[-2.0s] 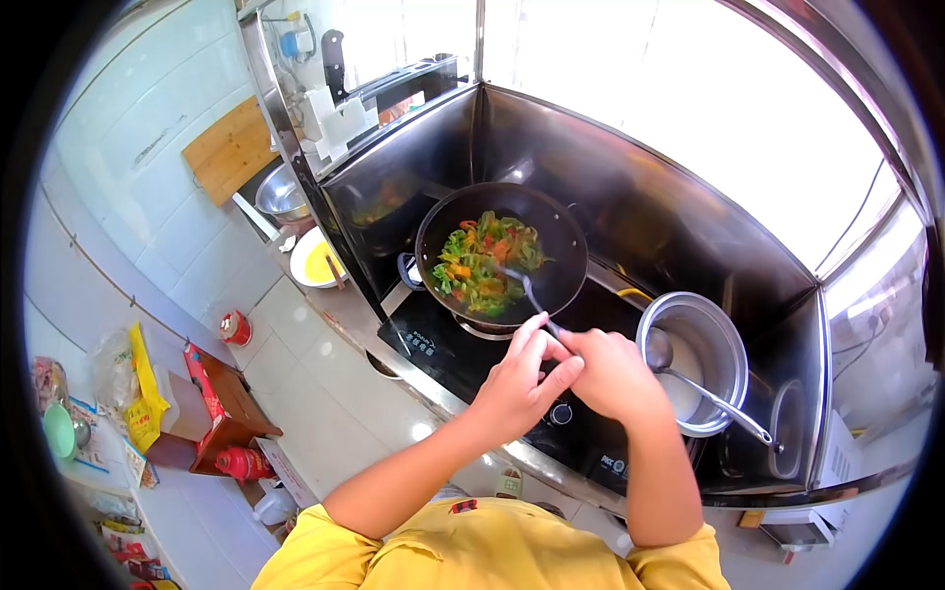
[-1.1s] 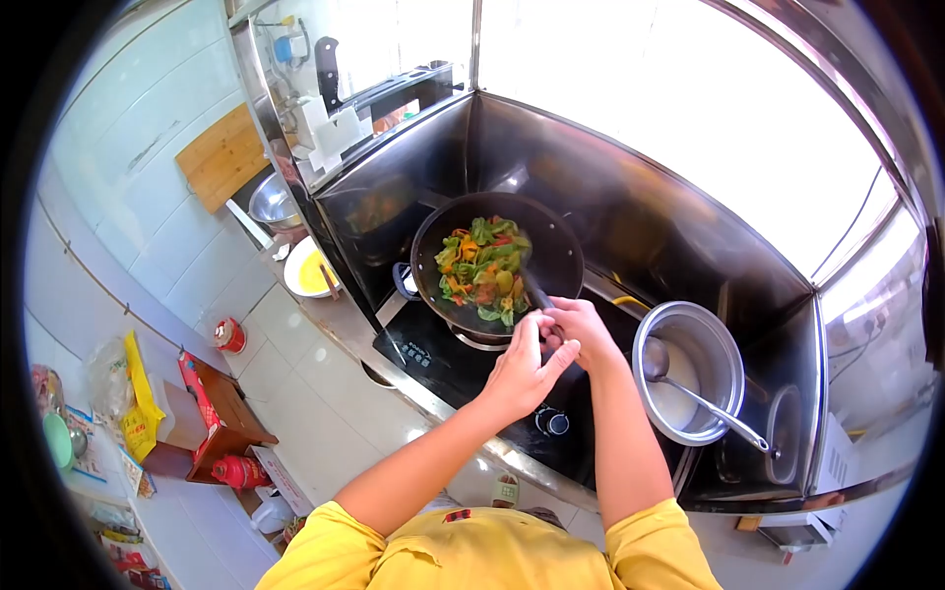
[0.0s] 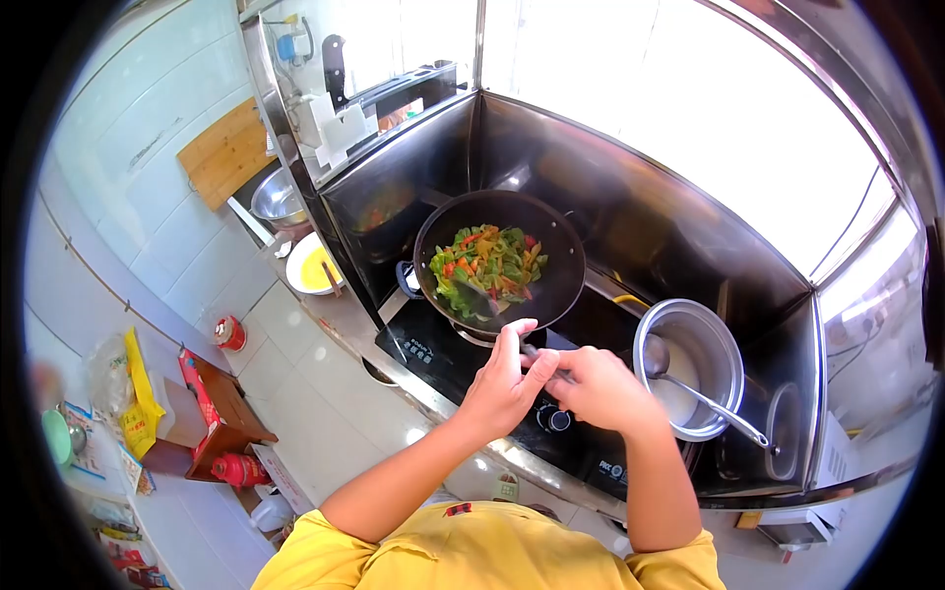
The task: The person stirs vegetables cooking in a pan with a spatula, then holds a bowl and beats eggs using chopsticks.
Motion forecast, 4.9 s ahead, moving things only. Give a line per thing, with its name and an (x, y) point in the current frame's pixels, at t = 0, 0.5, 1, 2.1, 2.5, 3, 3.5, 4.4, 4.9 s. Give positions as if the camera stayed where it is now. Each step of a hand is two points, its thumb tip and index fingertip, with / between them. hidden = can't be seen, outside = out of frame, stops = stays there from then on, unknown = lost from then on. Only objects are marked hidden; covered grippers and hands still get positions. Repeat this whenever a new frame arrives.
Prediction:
metal spatula with dark handle: (506, 327) (577, 303) (529, 276) (546, 304) (526, 307) (537, 300) (520, 287) (494, 302) (534, 311)
chopped green and red peppers: (486, 268) (500, 268) (473, 273) (489, 273) (489, 268) (510, 271) (482, 270) (472, 286) (480, 280)
left hand: (551, 356)/(527, 326) (590, 353)/(562, 321) (560, 337)/(530, 308) (538, 347)/(538, 331) (541, 372)/(534, 340) (589, 376)/(571, 335) (544, 327)/(523, 321) (546, 337)/(574, 344) (568, 344)/(590, 352)
right hand: (554, 385)/(546, 372) (590, 353)/(591, 342) (567, 322)/(552, 293) (585, 364)/(578, 349) (553, 367)/(545, 340) (551, 363)/(551, 334) (533, 321)/(521, 311) (541, 358)/(516, 321) (563, 357)/(558, 343)

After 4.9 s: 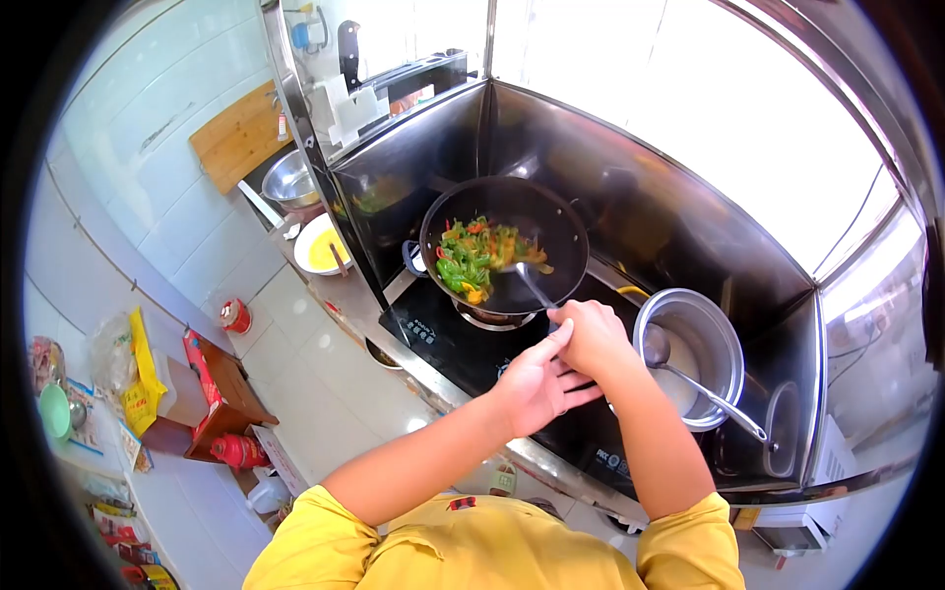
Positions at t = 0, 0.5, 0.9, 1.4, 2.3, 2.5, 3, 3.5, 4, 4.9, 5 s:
metal spatula with dark handle: (534, 289) (516, 285) (578, 285) (578, 285) (568, 298) (544, 306) (514, 286) (566, 271) (549, 243) (559, 294) (554, 308)
chopped green and red peppers: (483, 257) (495, 243) (501, 247) (485, 254) (485, 256) (486, 254) (493, 245) (498, 245) (489, 257) (501, 258) (502, 258)
left hand: (566, 319)/(588, 331) (551, 307)/(573, 319) (598, 314)/(613, 336) (597, 310)/(616, 328) (598, 323)/(629, 342) (590, 313)/(624, 334) (554, 310)/(577, 325) (597, 300)/(605, 313) (586, 288)/(593, 301) (560, 351)/(555, 339) (550, 356)/(547, 336)
right hand: (562, 336)/(558, 323) (541, 322)/(537, 312) (595, 310)/(589, 295) (608, 318)/(595, 299) (639, 365)/(614, 342) (594, 353)/(582, 336) (544, 326)/(534, 309) (581, 293)/(578, 280) (562, 275)/(555, 249) (585, 342)/(580, 324) (596, 360)/(588, 347)

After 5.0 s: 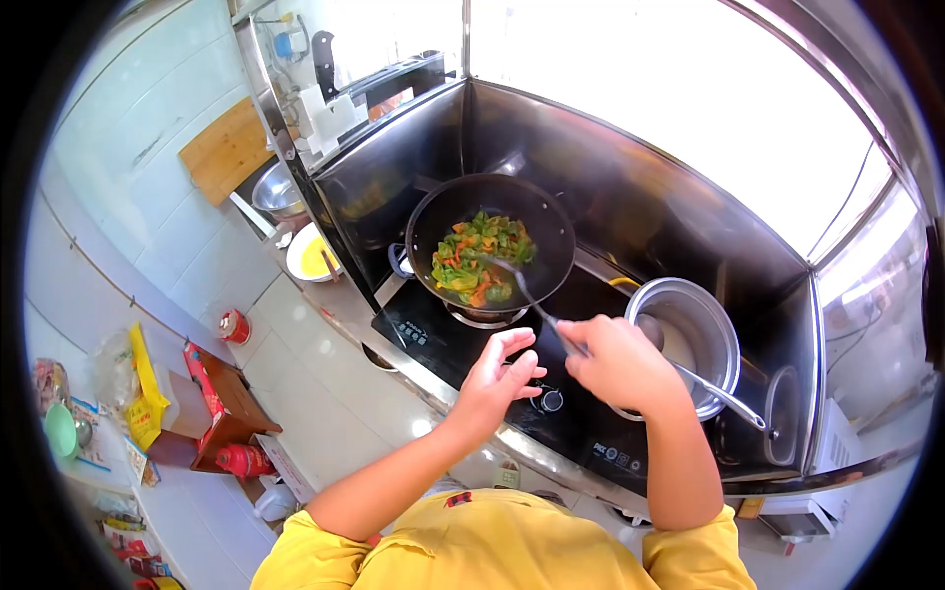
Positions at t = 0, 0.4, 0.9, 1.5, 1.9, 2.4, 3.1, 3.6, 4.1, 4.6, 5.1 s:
metal spatula with dark handle: (534, 304) (505, 286) (507, 286) (534, 283) (515, 272) (563, 288) (540, 312) (499, 307) (568, 270) (552, 242) (510, 280)
left hand: (531, 352)/(530, 332) (529, 368)/(509, 332) (569, 376)/(538, 329) (541, 360)/(541, 320) (531, 350)/(523, 295) (570, 357)/(558, 291) (561, 378)/(550, 306) (552, 382)/(549, 308) (574, 354)/(571, 285) (561, 343)/(549, 277) (546, 352)/(530, 286)
right hand: (579, 355)/(571, 341) (514, 333)/(516, 315) (538, 349)/(530, 319) (552, 331)/(551, 329) (525, 295)/(518, 285) (576, 313)/(573, 318) (591, 365)/(591, 351) (540, 364)/(540, 353) (583, 301)/(571, 293) (569, 278)/(562, 250) (583, 319)/(556, 298)

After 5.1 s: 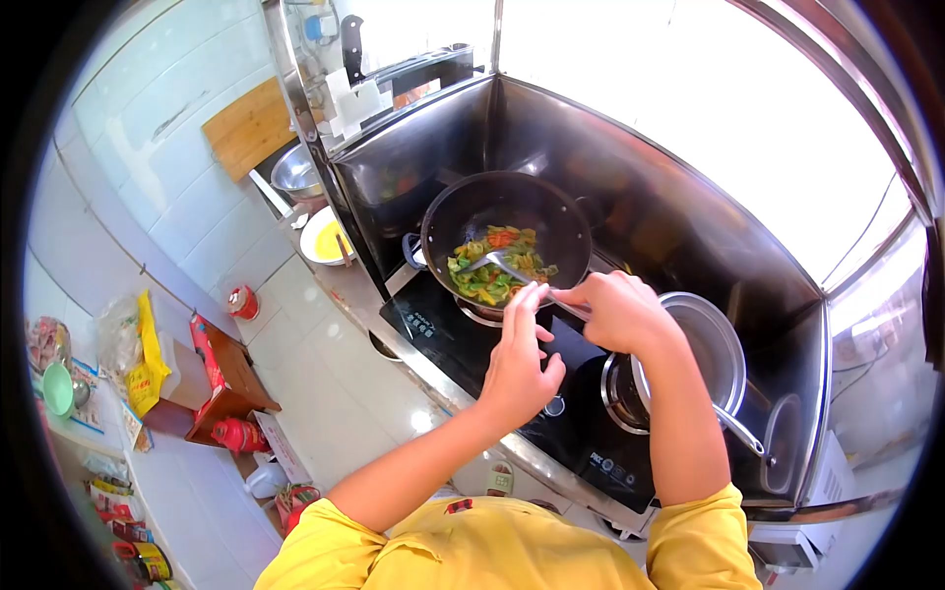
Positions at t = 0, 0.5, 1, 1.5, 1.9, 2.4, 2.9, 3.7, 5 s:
metal spatula with dark handle: (523, 279) (550, 279) (544, 279) (516, 253) (531, 300) (526, 255) (503, 285) (496, 294) (553, 289)
chopped green and red peppers: (498, 264) (500, 249) (502, 246) (479, 242) (492, 263) (506, 249) (500, 253) (472, 251) (494, 259)
left hand: (552, 356)/(542, 287) (551, 355)/(546, 293) (551, 349)/(557, 293) (540, 343)/(541, 283) (558, 362)/(558, 298) (543, 369)/(537, 308) (521, 369)/(527, 306) (494, 383)/(497, 317) (552, 369)/(535, 328)
right hand: (592, 325)/(567, 301) (567, 335)/(571, 325) (560, 326)/(557, 317) (533, 290)/(526, 275) (580, 358)/(570, 348) (549, 305)/(540, 275) (540, 339)/(527, 316) (517, 370)/(513, 331) (557, 340)/(562, 298)

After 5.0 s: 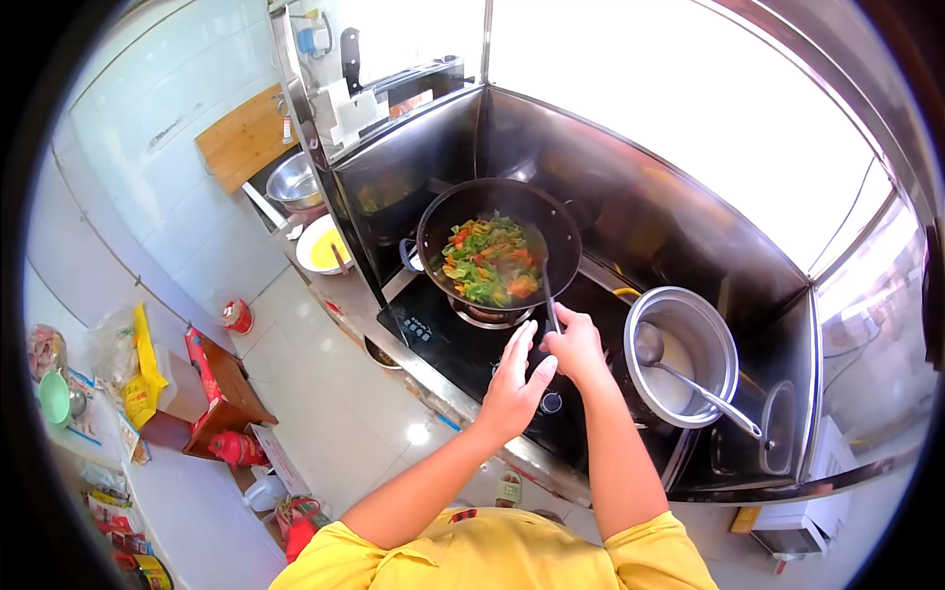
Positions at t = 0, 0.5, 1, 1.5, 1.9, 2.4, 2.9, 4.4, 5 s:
metal spatula with dark handle: (546, 286) (489, 305) (553, 286) (566, 288) (497, 278) (512, 286) (537, 285) (550, 297) (507, 302)
chopped green and red peppers: (489, 260) (481, 257) (490, 255) (478, 258) (469, 255) (477, 248) (490, 241) (478, 258) (487, 246)
left hand: (549, 360)/(531, 322) (516, 339)/(538, 341) (570, 335)/(558, 322) (572, 327)/(552, 318) (522, 316)/(522, 309) (526, 328)/(544, 327) (527, 310)/(545, 320) (553, 327)/(534, 321) (533, 320)/(519, 314)
right hand: (552, 335)/(555, 295) (519, 353)/(510, 325) (555, 329)/(549, 326) (577, 333)/(581, 334) (516, 323)/(508, 321) (535, 329)/(532, 309) (550, 323)/(549, 301) (608, 355)/(594, 338) (548, 351)/(535, 337)

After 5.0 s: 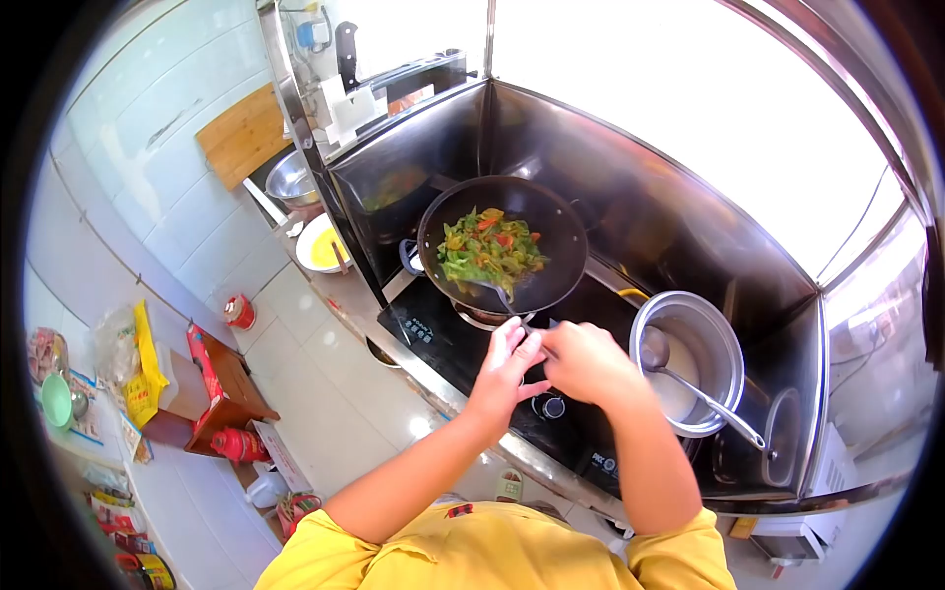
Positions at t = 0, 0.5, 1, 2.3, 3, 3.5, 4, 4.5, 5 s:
metal spatula with dark handle: (509, 310) (569, 276) (555, 249) (520, 287) (566, 282) (526, 271) (510, 279) (568, 315) (536, 266)
chopped green and red peppers: (489, 251) (492, 247) (484, 254) (486, 253) (503, 253) (479, 260) (470, 256) (484, 264) (488, 249)
left hand: (536, 332)/(522, 322) (553, 320)/(533, 311) (534, 310)/(516, 302) (532, 350)/(511, 312) (541, 341)/(525, 312) (559, 315)/(543, 303) (525, 310)/(539, 323) (576, 340)/(599, 358) (527, 326)/(542, 348)
right hand: (552, 362)/(538, 346) (578, 296)/(572, 287) (566, 283)/(557, 255) (542, 341)/(539, 322) (576, 341)/(579, 311) (554, 326)/(549, 307) (524, 302)/(519, 289) (627, 371)/(612, 349) (549, 300)/(545, 272)

